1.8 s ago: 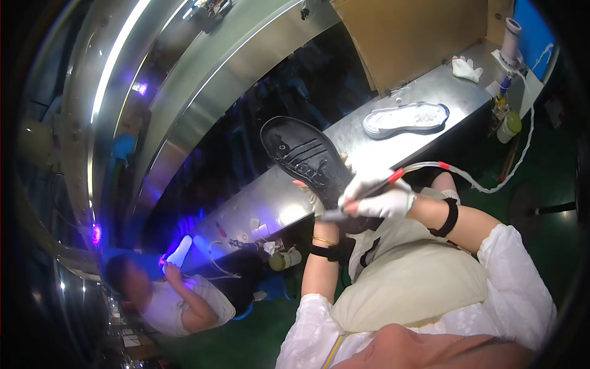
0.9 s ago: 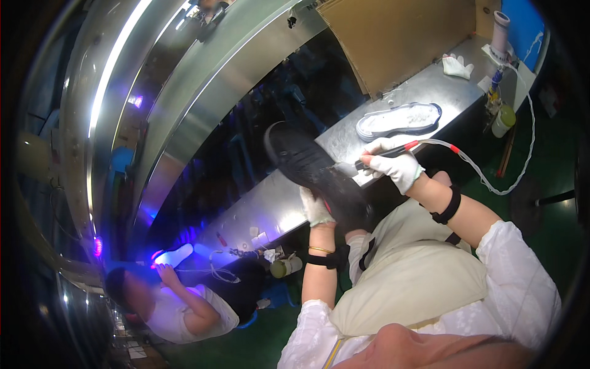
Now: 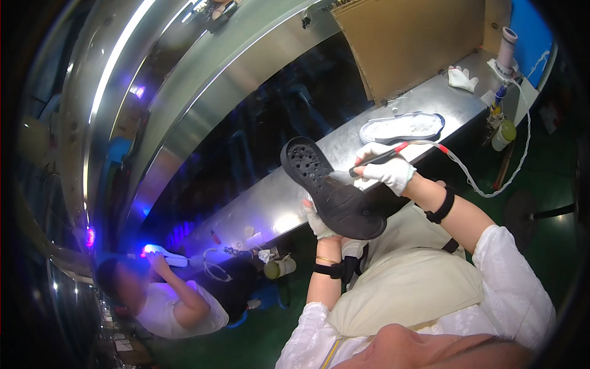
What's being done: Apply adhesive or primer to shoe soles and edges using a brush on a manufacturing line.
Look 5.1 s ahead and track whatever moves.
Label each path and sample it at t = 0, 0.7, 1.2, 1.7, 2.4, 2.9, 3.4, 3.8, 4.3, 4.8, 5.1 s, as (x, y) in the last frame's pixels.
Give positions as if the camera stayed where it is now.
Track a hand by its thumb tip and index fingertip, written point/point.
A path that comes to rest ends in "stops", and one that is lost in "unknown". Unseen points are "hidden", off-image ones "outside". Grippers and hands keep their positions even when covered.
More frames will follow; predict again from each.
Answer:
glue brush with hose: (372, 162) (367, 171) (361, 179) (368, 195) (372, 176) (367, 212) (371, 186) (379, 197) (382, 179) (380, 187) (372, 216)
black shoe sole: (332, 192) (351, 200) (353, 200) (340, 192) (349, 200) (335, 190) (330, 189) (340, 175) (333, 168) (319, 162) (315, 157)
left hand: (302, 201)/(324, 181) (317, 200)/(341, 180) (323, 192)/(342, 180) (312, 192)/(334, 175) (314, 192)/(335, 177) (307, 192)/(328, 173) (294, 191)/(319, 167) (316, 194)/(342, 169) (305, 200)/(339, 172) (296, 199)/(323, 165) (295, 197)/(323, 156)
right hand: (356, 172)/(356, 164) (354, 181)/(354, 174) (349, 186)/(348, 179) (356, 205)/(354, 199) (356, 183)/(356, 176) (358, 218)/(355, 213) (357, 200)/(357, 191) (365, 209)/(365, 200) (365, 188)/(365, 181) (360, 197)/(360, 193) (358, 224)/(359, 216)

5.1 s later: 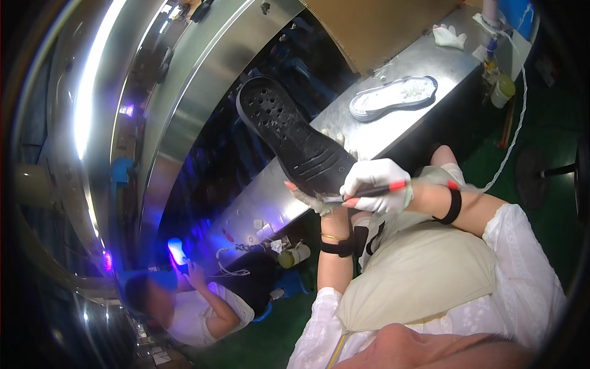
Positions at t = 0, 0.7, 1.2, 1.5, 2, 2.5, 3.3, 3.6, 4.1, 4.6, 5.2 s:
glue brush with hose: (365, 194) (370, 184) (380, 173) (372, 179) (381, 169) (385, 153) (380, 149) (363, 133) (373, 118) (371, 114) (377, 120)
black shoe sole: (297, 141) (296, 137) (312, 127) (337, 120) (368, 137) (365, 136) (331, 156) (347, 165) stops
left hand: (283, 186)/(305, 139) (277, 180)/(304, 133) (279, 163)/(320, 123) (296, 145)/(332, 122) (331, 136)/(353, 133) (331, 137)/(358, 134) (306, 174)/(328, 147) (324, 181)/(340, 159) (331, 178)/(347, 156) (329, 178)/(347, 155) (322, 173)/(341, 154)
right hand: (352, 205)/(351, 196) (360, 195)/(356, 189) (364, 190)/(363, 184) (366, 194)/(361, 190) (381, 184)/(374, 182) (383, 169)/(376, 167) (361, 167)/(361, 162) (346, 142)/(345, 137) (358, 129)/(356, 127) (352, 119)/(353, 119) (366, 132)/(365, 126)

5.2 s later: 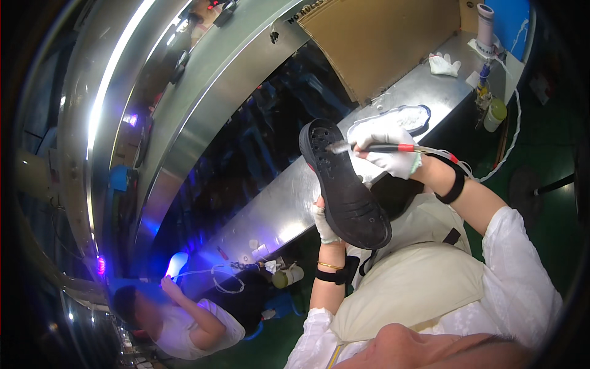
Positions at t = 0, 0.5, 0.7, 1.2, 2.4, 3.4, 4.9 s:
glue brush with hose: (372, 148) (378, 184) (388, 187) (372, 140) (396, 169) (400, 138) (392, 154)
black shoe sole: (344, 187) (338, 183) (335, 182) (344, 187) (313, 179) outside outside
left hand: (319, 196)/(338, 179) (308, 190)/(327, 173) (308, 188)/(328, 171) (318, 191)/(336, 173) (281, 191)/(302, 167) (167, 136)/(152, 134) (298, 209)/(294, 208)
right hand: (362, 159)/(361, 153) (376, 187)/(373, 191) (383, 201)/(378, 201) (362, 153)/(361, 146) (384, 184)/(378, 176) (399, 144)/(398, 134) (389, 160)/(386, 151)

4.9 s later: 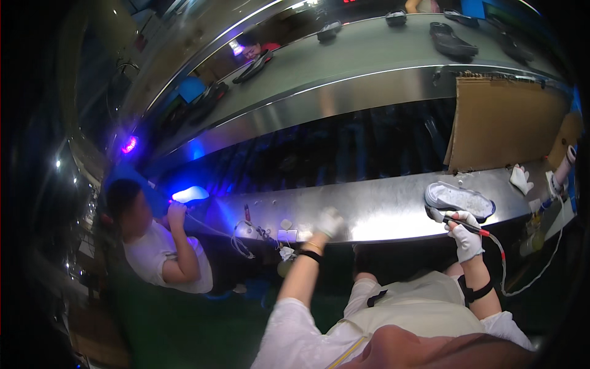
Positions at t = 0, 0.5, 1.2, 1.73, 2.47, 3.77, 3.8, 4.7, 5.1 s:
glue brush with hose: (456, 221) (463, 227) (456, 228) (464, 222) (463, 207) (474, 209) (475, 209) (478, 218) (463, 209)
left hand: (341, 217)/(337, 214) (339, 260)/(346, 225) (351, 270)/(351, 210) (285, 244)/(276, 220) (331, 219)/(323, 207) (308, 218)/(302, 205) (314, 218)/(309, 207) (354, 241)/(357, 233) (355, 240)/(356, 230)
right hand: (451, 225)/(454, 217) (456, 228)/(456, 220) (450, 231)/(450, 223) (461, 224)/(463, 217) (465, 211)/(468, 204) (476, 212)/(477, 202) (478, 212)/(479, 203) (480, 218)/(479, 211) (463, 209)/(464, 204)

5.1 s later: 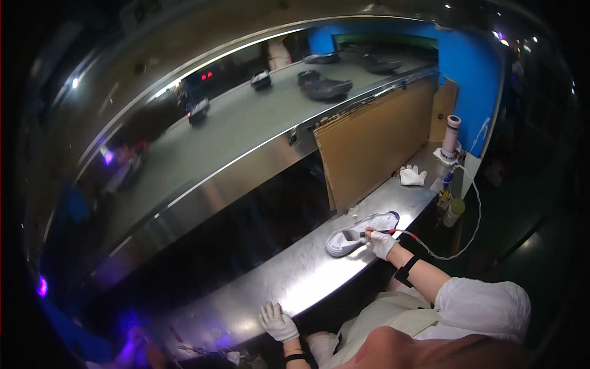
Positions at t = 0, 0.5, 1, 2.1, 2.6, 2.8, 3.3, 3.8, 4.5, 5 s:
glue brush with hose: (369, 234) (374, 239) (375, 239) (374, 233) (373, 240) (367, 248) (366, 245) (369, 255) (349, 261) (336, 254)
black shoe sole: hidden (105, 215) (105, 215) (105, 215) (103, 217) (108, 220) (183, 278) (306, 321) (310, 311) (319, 294)
left hand: (282, 314)/(278, 306) (300, 318)/(286, 306) (303, 318)/(287, 304) (112, 244)/(92, 241) (104, 238)/(99, 235) (114, 225)/(105, 225) (72, 289)/(98, 307) (238, 298)/(267, 272) (254, 303)/(288, 274) (265, 301)/(281, 268)
right hand: (369, 234)/(368, 229) (376, 238)/(372, 233) (378, 238)/(374, 232) (375, 231)/(372, 227) (375, 241)/(373, 235) (370, 248)/(367, 243) (372, 245)/(369, 238) (368, 258)/(366, 252) (340, 272)/(338, 264) (324, 265)/(325, 257)

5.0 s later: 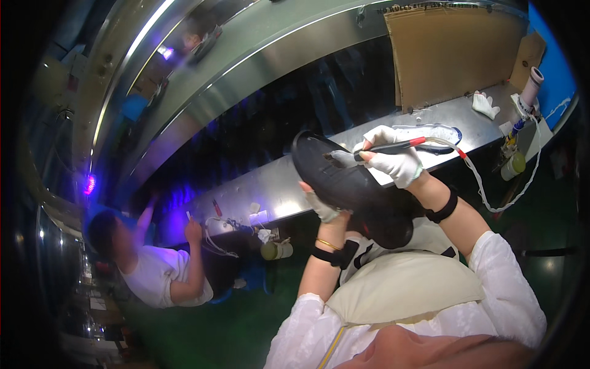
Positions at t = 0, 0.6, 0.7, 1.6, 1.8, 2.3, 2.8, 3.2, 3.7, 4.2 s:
glue brush with hose: (380, 149) (369, 159) (375, 158) (360, 186) (362, 182) (365, 192) (379, 205) (394, 198) (391, 199) (391, 194)
black shoe sole: (352, 190) (369, 198) (368, 198) (360, 200) (358, 200) (343, 199) (346, 197) (347, 198) (335, 188) (320, 177)
left hand: (295, 183)/(321, 152) (327, 193)/(348, 164) (325, 195)/(351, 165) (310, 189)/(340, 168) (305, 188)/(336, 166) (294, 181)/(320, 160) (297, 179)/(328, 155) (305, 197)/(332, 170) (313, 202)/(352, 179) (302, 200)/(338, 162)
right hand: (363, 157)/(366, 149) (349, 165)/(351, 158) (353, 159)/(355, 154) (348, 190)/(347, 182) (352, 189)/(349, 183) (352, 204)/(350, 197) (367, 211)/(367, 207) (379, 203)/(378, 200) (373, 207)/(373, 200) (377, 198)/(379, 194)

